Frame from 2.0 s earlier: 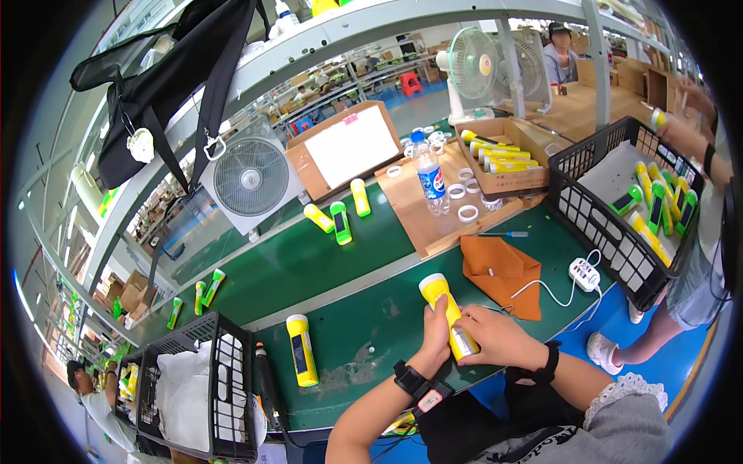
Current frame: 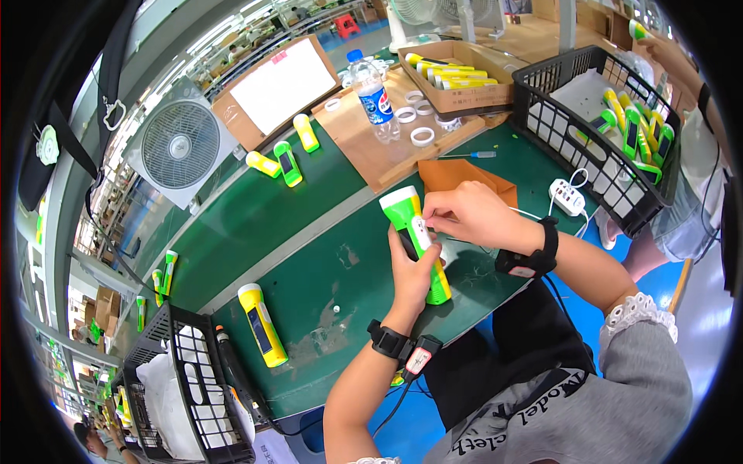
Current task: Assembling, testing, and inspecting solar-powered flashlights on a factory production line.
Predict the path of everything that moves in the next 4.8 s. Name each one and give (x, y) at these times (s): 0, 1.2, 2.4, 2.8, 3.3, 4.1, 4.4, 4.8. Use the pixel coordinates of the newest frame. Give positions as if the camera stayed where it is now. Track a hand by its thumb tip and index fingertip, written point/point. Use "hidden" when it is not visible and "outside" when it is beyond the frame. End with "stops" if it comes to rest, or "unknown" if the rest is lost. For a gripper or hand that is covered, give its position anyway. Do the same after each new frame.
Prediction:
yellow-green solar flashlight: (417, 246) (395, 242) (608, 187) stops
yellow-green solar flashlight: (287, 164) (287, 164) (287, 164) (303, 148) (310, 161) (420, 252) (421, 261) (396, 248)
left hand: (440, 245)/(408, 219) (373, 227)/(403, 213) (330, 192)/(306, 172) (322, 170)/(308, 163) (316, 168)/(313, 166) (413, 228)/(419, 227) (415, 233)/(418, 233) (380, 220)/(390, 220)
right hand: (434, 219)/(434, 214) (452, 280)/(435, 275) (652, 184)/(650, 183) (647, 188)/(647, 192) (649, 192)/(650, 182) (457, 293)/(441, 259) (450, 310)/(439, 266) (457, 324)/(465, 316)

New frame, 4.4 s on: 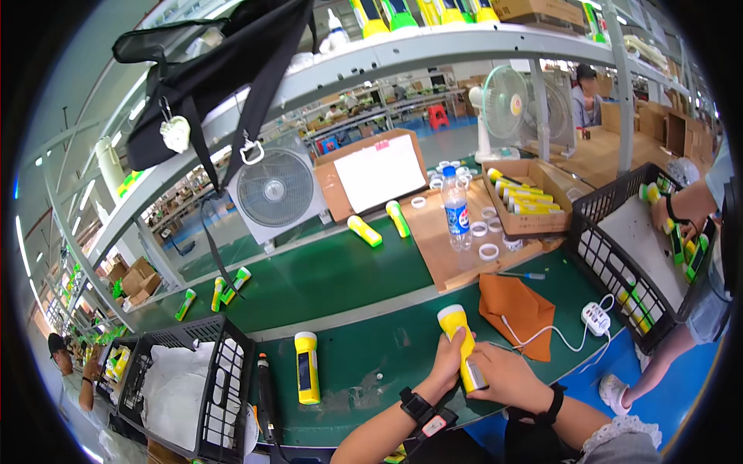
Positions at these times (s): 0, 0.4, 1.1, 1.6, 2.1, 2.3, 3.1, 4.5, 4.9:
yellow-green solar flashlight: (462, 348) (447, 334) (458, 340) (466, 332) (459, 333) (462, 333) (449, 327) (642, 241) (647, 282)
white charging cable: (547, 328) (547, 328) (547, 328) (503, 311) (549, 322) (554, 327) (522, 339) (541, 327) (541, 327)
thin metal tool: (502, 340) (502, 340) (497, 340) (493, 326) (489, 309) (492, 306) (502, 311) hidden hidden
left hand: (463, 328)/(465, 329) (439, 310)/(445, 312) (457, 323)/(461, 320) (465, 325)/(460, 311) (471, 329)/(457, 310) (480, 336)/(461, 309) (441, 316)/(455, 313) (479, 344)/(477, 339) (475, 318)/(474, 318)
right hand: (473, 393)/(475, 356) (475, 406)/(484, 400) (497, 348)/(506, 340) (508, 312)/(515, 304) (481, 316)/(479, 309) (483, 314)/(480, 310) (502, 314)/(502, 308) (649, 287)/(663, 268) (669, 296)/(671, 283)

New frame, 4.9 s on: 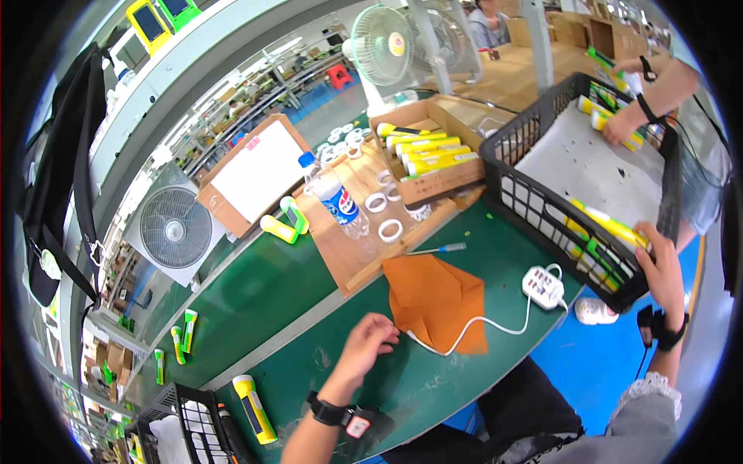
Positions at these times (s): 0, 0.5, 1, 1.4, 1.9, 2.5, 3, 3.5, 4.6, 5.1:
yellow-green solar flashlight: (608, 224) (639, 212) stops
yellow-green solar flashlight: (294, 215) (292, 215) (303, 238) (344, 332) (376, 356) (382, 358) (363, 356) (381, 360) (370, 343) (378, 343)
white charging cable: (475, 319) (475, 319) (475, 319) (475, 319) (475, 319) (475, 319) (475, 319) hidden (449, 345) (459, 335)
thin metal tool: hidden hidden (660, 266) (492, 380) (415, 350) (417, 349) hidden hidden hidden (434, 289)
left hand: (390, 326)/(391, 324) (316, 235)/(305, 219) (304, 256)/(292, 250) (350, 324)/(344, 314) (371, 330)/(378, 326) (368, 334)/(381, 330) (346, 331)/(360, 325) (390, 348)/(379, 329) (343, 327)/(363, 324) (350, 327)/(370, 326)
right hand: (644, 252)/(645, 235) (650, 282)/(651, 276) (649, 261)/(652, 261) (480, 383)/(468, 371) (402, 404)/(393, 375) (402, 406)/(400, 376) (420, 410)/(423, 403) (346, 348)/(353, 321) (411, 319)/(413, 300) (402, 338)/(394, 328)

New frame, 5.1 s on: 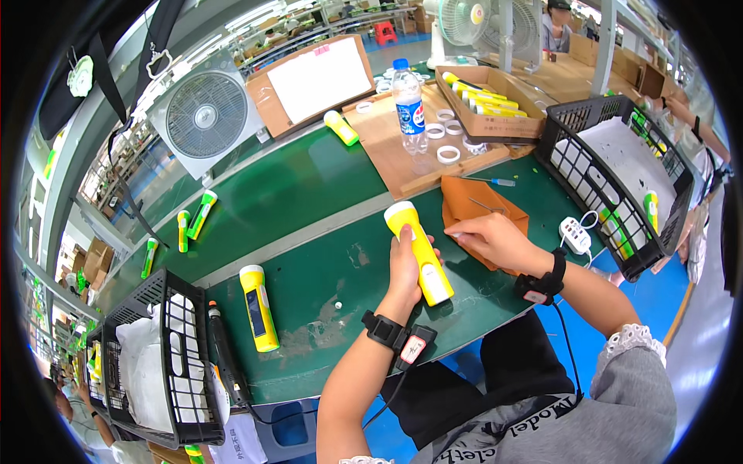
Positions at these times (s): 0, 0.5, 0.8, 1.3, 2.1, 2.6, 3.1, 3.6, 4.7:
yellow-green solar flashlight: (419, 253) (433, 241) (431, 248) (409, 242) (440, 226) (641, 209) (624, 216) stops
yellow-green solar flashlight: (340, 128) (340, 128) (340, 128) (340, 128) (340, 128) (340, 128) (342, 124) (363, 147) (433, 251)
white charging cable: (509, 252) (529, 236) (509, 226) (475, 210) (525, 241) stops
left hand: (403, 225)/(419, 231) (453, 245)/(431, 219) (454, 252)/(436, 226) (402, 220)/(419, 223) (424, 228)/(425, 222) (391, 182)/(383, 177) (356, 148)/(344, 137) (368, 156)/(366, 154) (419, 225)/(421, 233)
right hand: (461, 241)/(454, 229) (451, 222)/(451, 216) (452, 228)/(450, 222) (472, 215)/(470, 209) (478, 266)/(485, 225) (656, 231)/(659, 212) (655, 249)/(652, 243) (664, 233)/(663, 224) (450, 298)/(447, 269)

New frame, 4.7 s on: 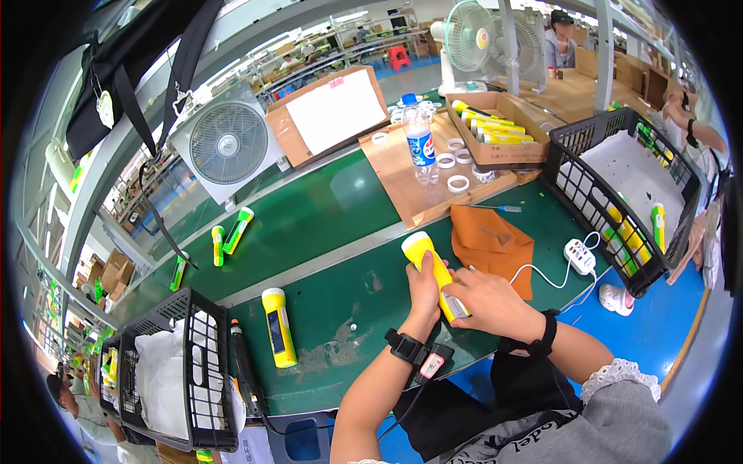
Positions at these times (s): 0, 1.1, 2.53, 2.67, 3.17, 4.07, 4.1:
yellow-green solar flashlight: (435, 276) (430, 266) (419, 258) (421, 259) (432, 253) (444, 263) (445, 263)
white charging cable: (528, 266) hidden hidden (545, 279) (505, 283) stops
left hand: (426, 251)/(429, 259) (426, 245)/(428, 247) (411, 241)/(424, 239) (404, 240)/(427, 240) (408, 243)/(425, 230) (450, 282)/(439, 249) (451, 282)/(439, 249)
right hand: (454, 319)/(451, 292) (462, 267)/(468, 259) (479, 254)/(477, 250) (480, 275)/(476, 271) (463, 294)/(474, 270) (457, 291)/(465, 264) (457, 289)/(465, 263)

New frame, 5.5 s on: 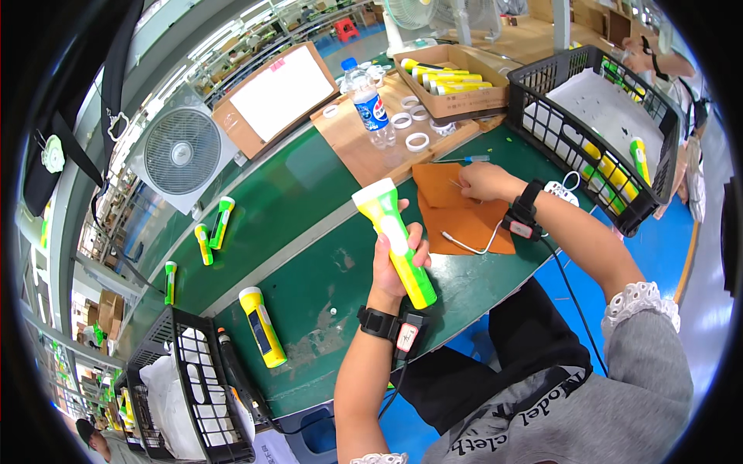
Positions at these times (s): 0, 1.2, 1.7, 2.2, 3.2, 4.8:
yellow-green solar flashlight: (395, 244) (423, 239) (429, 242) (427, 240) (412, 237) (634, 142)
thin metal tool: (457, 183) (425, 206) (430, 209) (434, 211) (437, 198) hidden
left hand: (374, 232)/(402, 201) (412, 218)/(421, 202) (431, 230)/(416, 197) (445, 237)/(381, 195) (396, 216)/(381, 192) (384, 189)/(383, 187)
right hand: (471, 196)/(469, 189) (446, 206)/(439, 200) (449, 213)/(448, 208) (442, 214)/(442, 212) (447, 201)/(457, 207) (654, 165)/(655, 149)

